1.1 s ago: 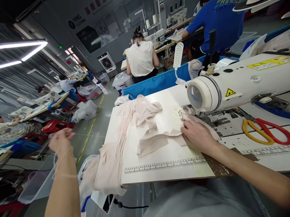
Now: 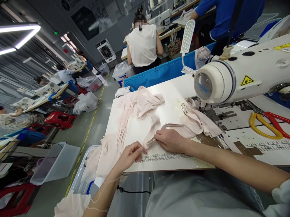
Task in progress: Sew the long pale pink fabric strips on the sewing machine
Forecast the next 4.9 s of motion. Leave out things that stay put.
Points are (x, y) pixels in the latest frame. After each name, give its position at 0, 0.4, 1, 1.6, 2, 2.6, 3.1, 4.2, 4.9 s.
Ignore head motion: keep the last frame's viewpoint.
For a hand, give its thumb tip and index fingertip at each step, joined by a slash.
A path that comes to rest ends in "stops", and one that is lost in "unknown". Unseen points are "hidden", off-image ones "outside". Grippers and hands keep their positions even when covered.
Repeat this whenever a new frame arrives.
long pale pink fabric strip: (170, 127) (171, 122) (173, 121) (170, 127) (179, 126) (181, 124) (175, 127) (187, 126) (186, 123)
thin white thread: (105, 196) (103, 174) (109, 173) (92, 163) hidden hidden hidden hidden hidden
left hand: (143, 146)/(142, 153) (132, 126)/(130, 132) (152, 134)/(150, 141) (117, 121)/(114, 127) unknown
right hand: (157, 139)/(159, 142) (165, 133)/(165, 136) (166, 128)/(167, 133) (179, 131)/(181, 136) (202, 130)/(198, 128) (162, 138)/(162, 137) (181, 128)/(182, 132) (147, 141)/(153, 135) (202, 133)/(199, 134)

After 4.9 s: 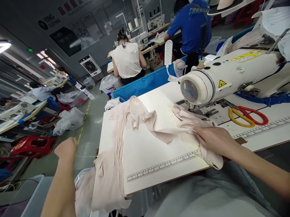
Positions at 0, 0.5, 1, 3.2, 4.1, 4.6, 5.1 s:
long pale pink fabric strip: (181, 125) (185, 127) (181, 130) (190, 132) (190, 127) (190, 135) (190, 136)
thin white thread: hidden hidden (83, 139) (76, 141) (107, 125) (80, 133) hidden
left hand: (82, 132)/(82, 139) (152, 128)/(150, 126) (80, 120)/(81, 119) (70, 122)/(79, 124) (101, 112)/(106, 113) (57, 120)/(66, 117) (121, 137)/(119, 136)
right hand: (198, 133)/(195, 134) (158, 133)/(159, 134) (180, 130)/(180, 132) (177, 126)/(177, 130) (165, 129)/(164, 133) (180, 125)/(178, 130) (176, 126)/(173, 124)

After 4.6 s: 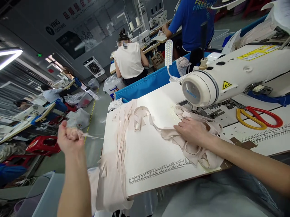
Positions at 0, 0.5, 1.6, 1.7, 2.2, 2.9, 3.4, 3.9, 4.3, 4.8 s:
long pale pink fabric strip: (193, 137) (193, 138) (197, 131) (197, 132) (196, 129) (198, 131) (199, 130) (200, 129) (205, 132) (203, 132)
thin white thread: (82, 135) hidden hidden hidden (96, 134) hidden hidden hidden hidden hidden
left hand: (61, 123)/(70, 121) (122, 139)/(121, 137) (100, 143)/(101, 144) (136, 145)/(135, 138) (100, 127)/(103, 129) (146, 139)/(144, 135) (93, 122)/(98, 121) (132, 131)/(133, 131) (156, 121)/(151, 129) (160, 129)/(151, 133)
right hand: (182, 127)/(180, 132) (177, 128)/(175, 126) (177, 133)/(175, 132) (156, 145)/(158, 141) (186, 132)/(181, 135) (156, 141)/(156, 141) (174, 134)/(172, 138) (182, 135)/(178, 139) (175, 140)/(173, 144) (167, 151)/(169, 156)

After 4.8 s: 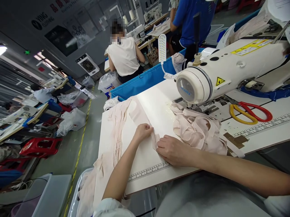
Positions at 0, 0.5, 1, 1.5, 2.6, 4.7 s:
long pale pink fabric strip: (197, 130) (190, 133) (187, 133) (187, 131) (183, 134) (178, 134)
left hand: (155, 128)/(147, 131) (151, 129)/(146, 135) (151, 129)/(148, 135) (152, 129)/(147, 135) (148, 128)/(146, 127) (64, 139)/(72, 140)
right hand: (162, 150)/(164, 154) (152, 127)/(151, 127) (153, 128)/(152, 131) (156, 128)/(152, 131) (155, 119)/(155, 121) (177, 129)/(176, 133)

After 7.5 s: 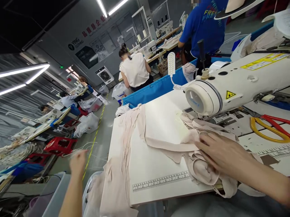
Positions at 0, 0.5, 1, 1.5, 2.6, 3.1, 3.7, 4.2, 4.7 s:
long pale pink fabric strip: (204, 154) (206, 143) (208, 153) (212, 147) (202, 153) (202, 153) (202, 151) (200, 148) (204, 154)
thin white thread: (82, 151) (80, 155) (77, 160) hidden hidden hidden hidden (113, 148) (32, 184)
left hand: (98, 143)/(98, 143) (142, 142)/(140, 147) (67, 143)/(75, 144) (165, 128)/(156, 133) (161, 146)/(154, 154) (161, 146)/(155, 155) (155, 145)/(153, 142) (100, 139)/(105, 146) (98, 143)/(100, 144)
right hand: (201, 149)/(197, 148) (163, 149)/(159, 148) (223, 147)/(209, 141) (192, 155)/(183, 154) (163, 146)/(167, 150) (165, 144)/(167, 148) (159, 149)/(160, 154) (148, 139)/(145, 138) (180, 144)/(180, 148)

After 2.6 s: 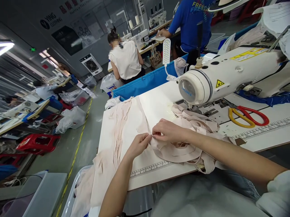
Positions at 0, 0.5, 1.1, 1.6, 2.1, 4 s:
thin white thread: hidden hidden hidden (104, 138) (0, 186) hidden
left hand: (154, 134)/(146, 143) (153, 135)/(148, 144) (148, 134)/(146, 131) (89, 129)/(95, 137) (86, 136)/(89, 137) unknown
right hand: (156, 135)/(159, 139) (158, 133)/(159, 136) (154, 136)/(155, 141) (140, 130)/(137, 129) (171, 133)/(171, 137) (195, 136)/(195, 140)

